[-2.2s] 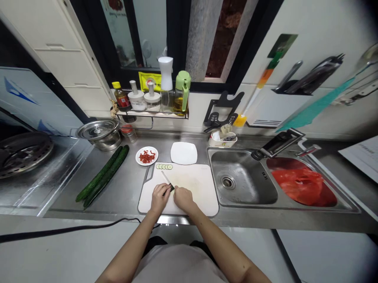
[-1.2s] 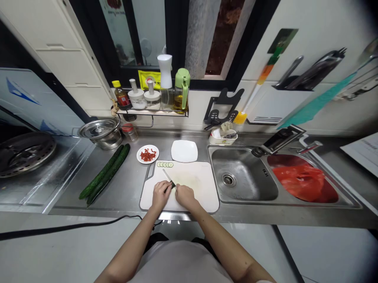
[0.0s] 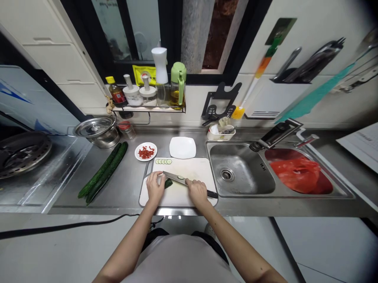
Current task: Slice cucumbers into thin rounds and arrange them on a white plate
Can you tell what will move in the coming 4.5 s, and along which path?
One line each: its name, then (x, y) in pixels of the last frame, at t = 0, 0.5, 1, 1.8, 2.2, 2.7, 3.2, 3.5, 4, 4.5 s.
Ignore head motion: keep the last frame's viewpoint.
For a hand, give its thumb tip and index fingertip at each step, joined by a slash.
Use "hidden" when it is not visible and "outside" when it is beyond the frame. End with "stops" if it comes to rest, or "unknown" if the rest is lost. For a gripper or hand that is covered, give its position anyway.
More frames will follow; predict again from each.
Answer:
black-handled kitchen knife: (185, 182) (187, 183) (190, 183) (204, 182) (204, 180) (202, 180) (203, 180) (202, 181) (194, 180) (186, 184)
thin cucumber slice: (181, 178) (178, 177) (180, 177) (170, 163) stops
left hand: (163, 175)/(163, 173) (179, 176)/(178, 174) (179, 176)/(180, 176) (169, 162)/(170, 163) (171, 160)/(171, 160) (171, 160)/(171, 162) (166, 159)/(165, 157) (159, 163)/(159, 162) (165, 178)/(166, 178) (169, 183)/(170, 180)
right hand: (191, 185)/(187, 181) (189, 185)/(185, 176) (192, 185)/(188, 177) (209, 188)/(207, 180) (209, 187)/(207, 179) (207, 186)/(206, 179) (208, 186)/(206, 179) (206, 186)/(204, 179) (197, 183)/(196, 180) (188, 185)/(188, 187)

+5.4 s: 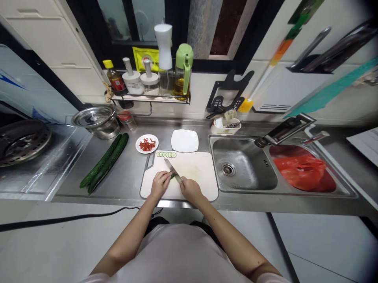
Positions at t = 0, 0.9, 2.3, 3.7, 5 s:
black-handled kitchen knife: (178, 178) (185, 187) (174, 175) (176, 178) (173, 174)
right hand: (182, 182)/(182, 182) (189, 191)/(187, 191) (179, 180)/(177, 178) (181, 183)/(179, 183) (177, 177)/(175, 176)

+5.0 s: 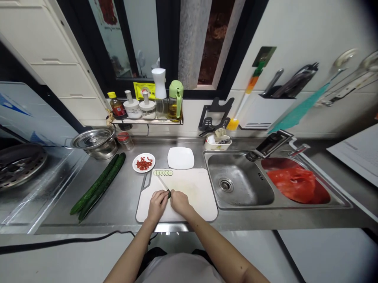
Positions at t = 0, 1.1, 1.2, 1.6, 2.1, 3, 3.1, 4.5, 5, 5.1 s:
black-handled kitchen knife: (169, 193) (173, 196) (174, 197) (184, 193) (187, 194) (198, 193) stops
thin cucumber slice: hidden hidden hidden (177, 186) (180, 188) (167, 176) (167, 177) (172, 173) stops
left hand: (167, 196)/(169, 192) (166, 194)/(169, 192) (166, 194)/(169, 192) (159, 186)/(159, 181) (176, 185)/(176, 182) (166, 176)/(165, 176) (166, 175)/(165, 175) (172, 173)/(171, 171) (172, 173)/(172, 170) (170, 171)/(169, 167)
right hand: (173, 196)/(172, 195) (177, 200)/(175, 200) (178, 201)/(177, 201) (189, 197)/(187, 194) (189, 196)/(184, 189) (203, 199)/(201, 192) (206, 200)/(204, 193) (204, 199)/(202, 194) (204, 198)/(202, 193) (203, 196)/(201, 193)

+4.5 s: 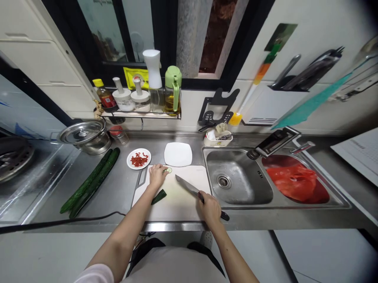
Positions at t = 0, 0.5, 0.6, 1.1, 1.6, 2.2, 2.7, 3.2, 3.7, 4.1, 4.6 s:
black-handled kitchen knife: (197, 193) (197, 192) (196, 192) (191, 185) (173, 194) (170, 195) (169, 196) (175, 206) (176, 208) (173, 203) (168, 197)
left hand: (168, 171)/(168, 168) (168, 170)/(168, 168) (166, 168)/(166, 164) (151, 185)/(152, 183) (161, 195)/(163, 191) stops
right hand: (201, 199)/(199, 193) (201, 198)/(199, 192) (200, 196)/(198, 192) (194, 190)/(192, 189) (177, 198)/(176, 196) (173, 201)/(173, 200) (173, 203)/(173, 201) (180, 212)/(178, 211) (182, 214)/(180, 213) (178, 209)/(176, 208) (174, 203)/(172, 202)

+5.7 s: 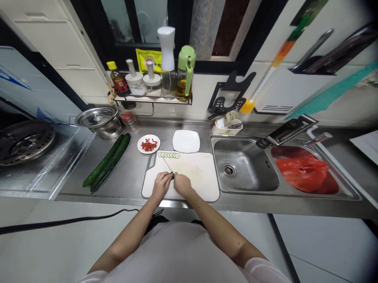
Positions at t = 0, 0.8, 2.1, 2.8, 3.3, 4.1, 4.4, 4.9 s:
black-handled kitchen knife: (174, 175) (179, 182) (175, 175) (179, 180) (184, 182) (192, 177) (194, 178) (202, 182)
thin cucumber slice: hidden hidden hidden hidden hidden (186, 171) (186, 171) (179, 160)
left hand: (170, 178)/(174, 174) (170, 178)/(174, 174) (170, 178)/(174, 174) (171, 177)/(174, 174) (170, 176)/(172, 173) (183, 171)/(182, 166) (188, 172)/(187, 169) (179, 159)/(179, 159)
right hand: (178, 178)/(175, 177) (184, 188)/(182, 187) (178, 180)/(176, 178) (183, 186)/(181, 185) (188, 187)/(187, 186) (194, 180)/(190, 171) (195, 181)/(191, 172) (207, 187)/(205, 179)

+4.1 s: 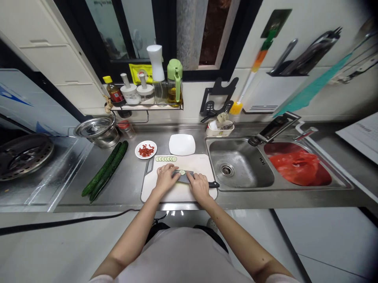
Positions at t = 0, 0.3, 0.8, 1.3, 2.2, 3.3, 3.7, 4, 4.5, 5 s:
black-handled kitchen knife: (189, 178) (191, 178) (200, 182) (201, 183) (199, 181) stops
short cucumber piece: hidden hidden (168, 180) (168, 180) (168, 180) (160, 176) (141, 166) stops
thin cucumber slice: (182, 172) (182, 172) (176, 163) (177, 158) stops
left hand: (180, 173)/(179, 168) (185, 173)/(184, 171) (175, 161)/(175, 162) (177, 156)/(177, 158) (172, 156)/(172, 154) (163, 177)/(160, 170) (145, 168)/(140, 163) (144, 167)/(140, 163) (145, 168)/(140, 162) (149, 166)/(144, 161)
right hand: (191, 180)/(187, 172) (192, 181)/(188, 173) (204, 187)/(202, 179) (206, 189)/(203, 181) (203, 185)/(201, 179) (198, 182)/(199, 178) stops

